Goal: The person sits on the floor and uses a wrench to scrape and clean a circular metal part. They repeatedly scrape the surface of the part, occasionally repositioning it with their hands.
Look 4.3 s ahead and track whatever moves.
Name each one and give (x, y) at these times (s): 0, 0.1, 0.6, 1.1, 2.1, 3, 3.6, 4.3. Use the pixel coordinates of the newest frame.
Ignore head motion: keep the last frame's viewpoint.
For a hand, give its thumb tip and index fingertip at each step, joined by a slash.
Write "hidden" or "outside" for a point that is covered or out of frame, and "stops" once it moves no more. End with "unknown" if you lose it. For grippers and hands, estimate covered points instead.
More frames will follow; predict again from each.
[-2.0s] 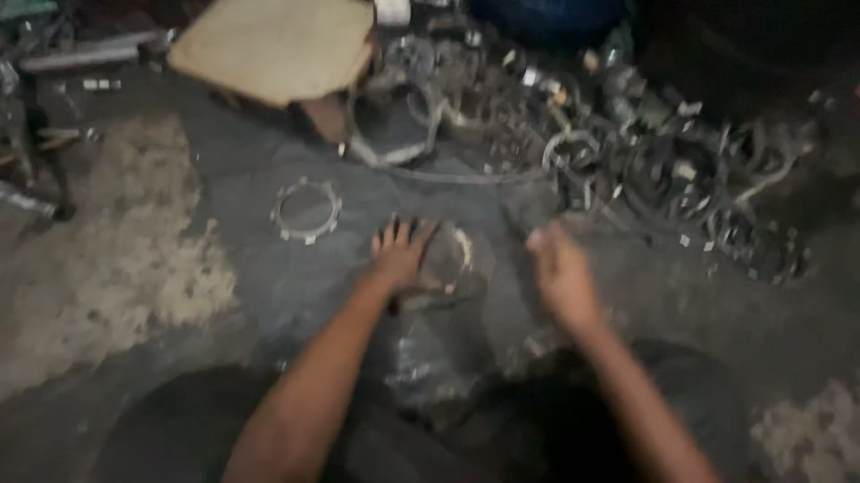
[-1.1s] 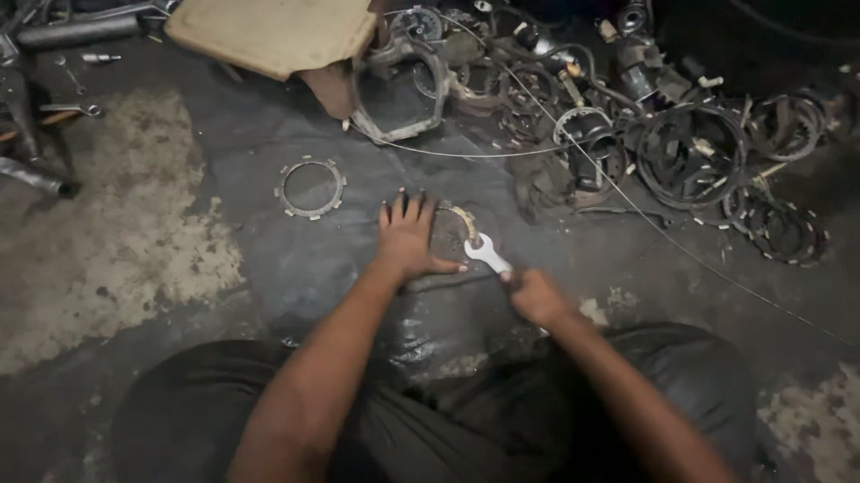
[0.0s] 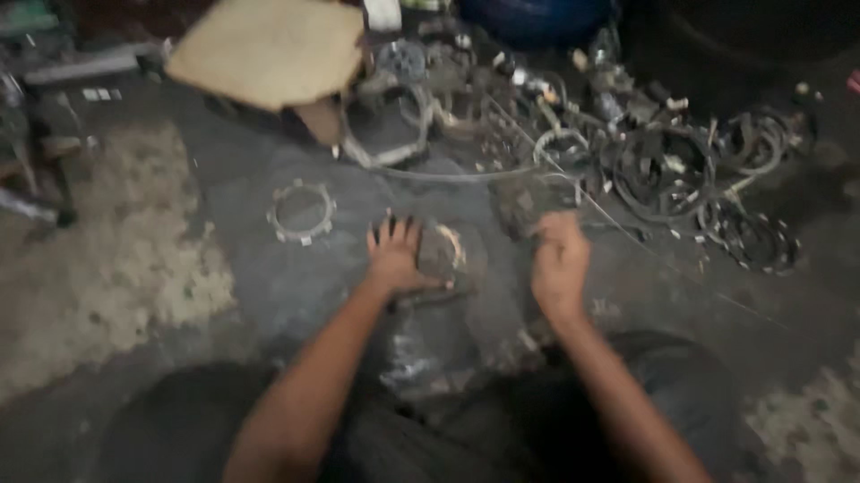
silver open-ended wrench: (544, 237) (514, 286) (527, 245) (496, 277) (485, 289) (500, 282) (507, 258) (479, 300)
right hand: (532, 258)/(524, 253) (523, 260)/(524, 253) (507, 273)/(499, 272) (497, 254)/(500, 265) (472, 277)/(480, 291) (484, 279)/(494, 279) (499, 250)/(496, 253) (479, 271)/(488, 273)

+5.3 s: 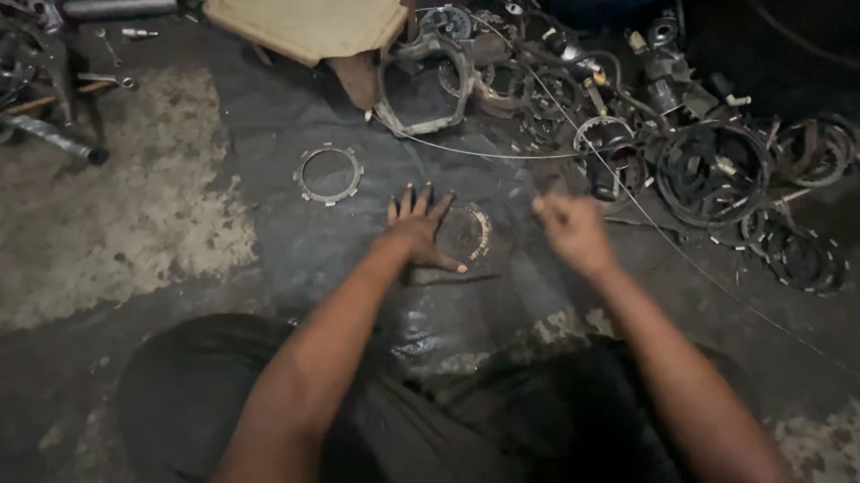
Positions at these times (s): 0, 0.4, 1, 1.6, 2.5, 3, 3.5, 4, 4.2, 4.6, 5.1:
silver open-ended wrench: (548, 209) (517, 250) (527, 270) (536, 277) (550, 226) (526, 251) (533, 275) (551, 224) (543, 242) (540, 237) (522, 258)
left hand: (459, 278)/(448, 193) (453, 275)/(453, 190) (455, 281)/(453, 197) (456, 287)/(459, 200) (453, 282)/(462, 200) (453, 273)/(461, 193) (452, 279)/(461, 203) (449, 262)/(461, 192) (444, 256)/(464, 194) (450, 275)/(461, 198) (453, 265)/(462, 192)
right hand: (534, 203)/(552, 222) (491, 247)/(496, 245) (491, 262)/(501, 263) (500, 277)/(523, 281) (542, 212)/(543, 233) (509, 254)/(515, 253) (506, 266)/(525, 275) (537, 214)/(541, 225) (520, 245)/(521, 239) (541, 228)/(526, 231) (511, 257)/(507, 258)

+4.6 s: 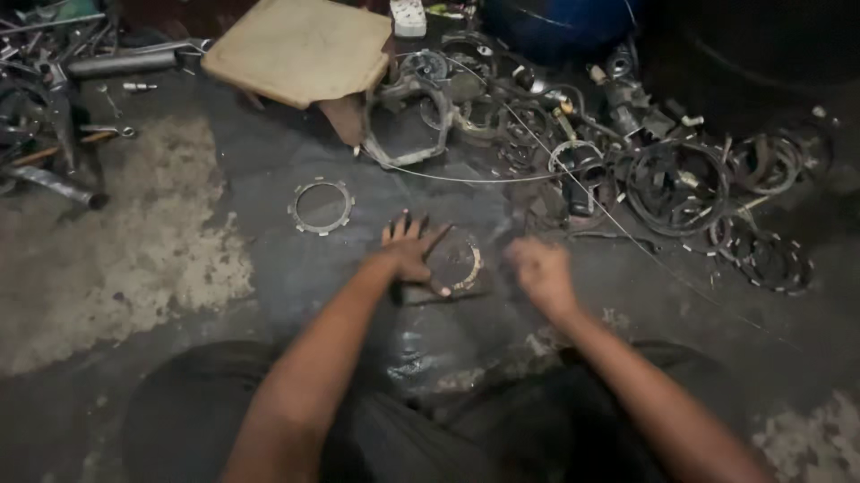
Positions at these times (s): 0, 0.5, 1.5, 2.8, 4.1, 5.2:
silver open-ended wrench: (519, 256) (504, 277) (572, 286) (536, 275) (525, 278) (539, 250)
clutch plate ring with worn tan lining: (450, 260) (454, 254) (455, 278) (467, 270) (461, 254) (461, 252)
left hand: (439, 298)/(445, 225) (441, 289)/(446, 220) (432, 268)/(387, 190) (464, 300)/(466, 228) (473, 291)/(448, 221) (478, 291)/(447, 222)
right hand: (519, 248)/(506, 252) (493, 276)/(491, 278) (545, 281)/(555, 272) (527, 278)/(533, 273) (513, 263)/(519, 269) (529, 247)/(532, 257)

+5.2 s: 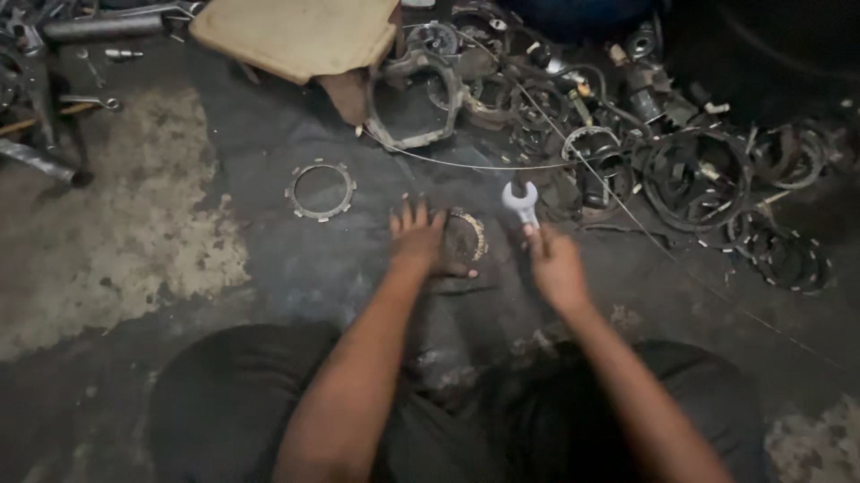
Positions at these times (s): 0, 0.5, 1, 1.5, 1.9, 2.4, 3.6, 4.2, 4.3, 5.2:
silver open-ended wrench: (536, 239) (511, 276) (536, 235) (505, 292) (525, 247) (506, 291) (505, 271) (519, 287) (551, 253) (533, 257)
clutch plate ring with worn tan lining: (456, 240) (450, 247) (447, 249) (454, 248) (453, 250) (454, 250) (457, 245) (445, 261) (447, 253) (464, 234)
left hand: (471, 280)/(441, 206) (465, 280)/(435, 210) (460, 275)/(427, 207) (476, 276)/(437, 206) (460, 249)/(438, 203) (466, 268)/(435, 214) (467, 264)/(436, 210) (458, 256)/(433, 211) (454, 260)/(433, 218) (466, 275)/(452, 201)
right hand: (526, 236)/(528, 246) (504, 271)/(514, 274) (526, 241)/(529, 252) (501, 270)/(506, 275) (522, 245)/(527, 248) (504, 270)/(509, 275) (496, 261)/(502, 269) (512, 291)/(505, 270) (552, 234)/(542, 254) (531, 244)/(517, 233)

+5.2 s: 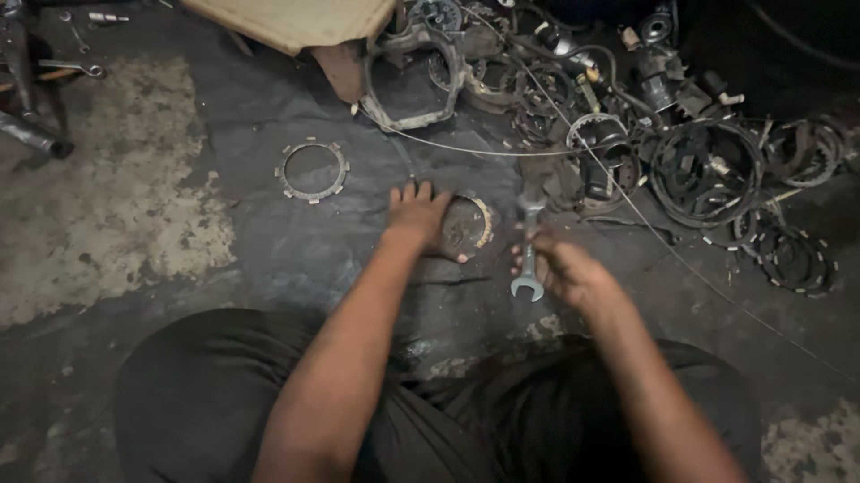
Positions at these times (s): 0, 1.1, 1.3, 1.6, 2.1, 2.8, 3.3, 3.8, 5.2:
silver open-ended wrench: (529, 250) (530, 266) (546, 247) (558, 234) (525, 231) (558, 236) (520, 250) (523, 264) (518, 253)
clutch plate ring with worn tan lining: (460, 224) (452, 226) (451, 229) (449, 231) (451, 235) (446, 239) (445, 232) (459, 236) (457, 229)
left hand: (460, 267)/(448, 191) (457, 266)/(441, 179) (456, 273)/(435, 189) (455, 272)/(432, 189) (459, 274)/(433, 191) (458, 280)/(421, 205) (460, 273)/(421, 195) (471, 278)/(438, 195) (463, 271)/(433, 189)
right hand: (527, 236)/(513, 225) (526, 271)/(538, 282) (542, 241)/(534, 242) (559, 230)/(545, 240) (529, 242)/(529, 245) (553, 225)/(544, 239) (523, 262)/(533, 265) (517, 267)/(525, 269) (513, 257)/(527, 259)

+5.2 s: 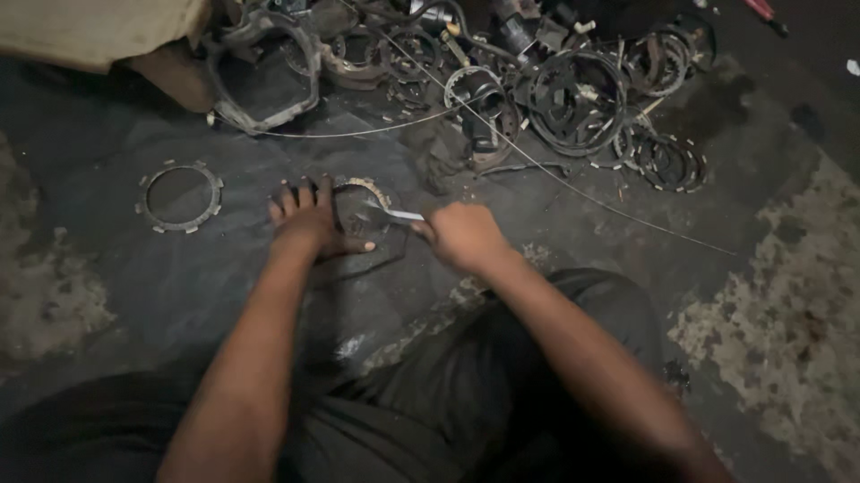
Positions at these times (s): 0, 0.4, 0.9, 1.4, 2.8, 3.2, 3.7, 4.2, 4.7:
silver open-ended wrench: (421, 220) (431, 229) (436, 193) (419, 213) (452, 175) (430, 220) (414, 187) (431, 221) (423, 169)
left hand: (373, 253)/(322, 174) (372, 256)/(322, 177) (373, 250)/(325, 177) (372, 250)/(338, 174) (373, 256)/(337, 183) (371, 252)/(327, 178) (368, 258)/(329, 183) (376, 247)/(336, 170) (367, 253)/(329, 177)
right hand: (415, 226)/(432, 224) (424, 223)/(427, 226) (430, 206)/(436, 205) (416, 215)/(422, 214) (430, 188)/(442, 192) (426, 210)/(437, 212) (416, 193)/(437, 201) (420, 222)/(444, 222) (411, 194)/(415, 202)

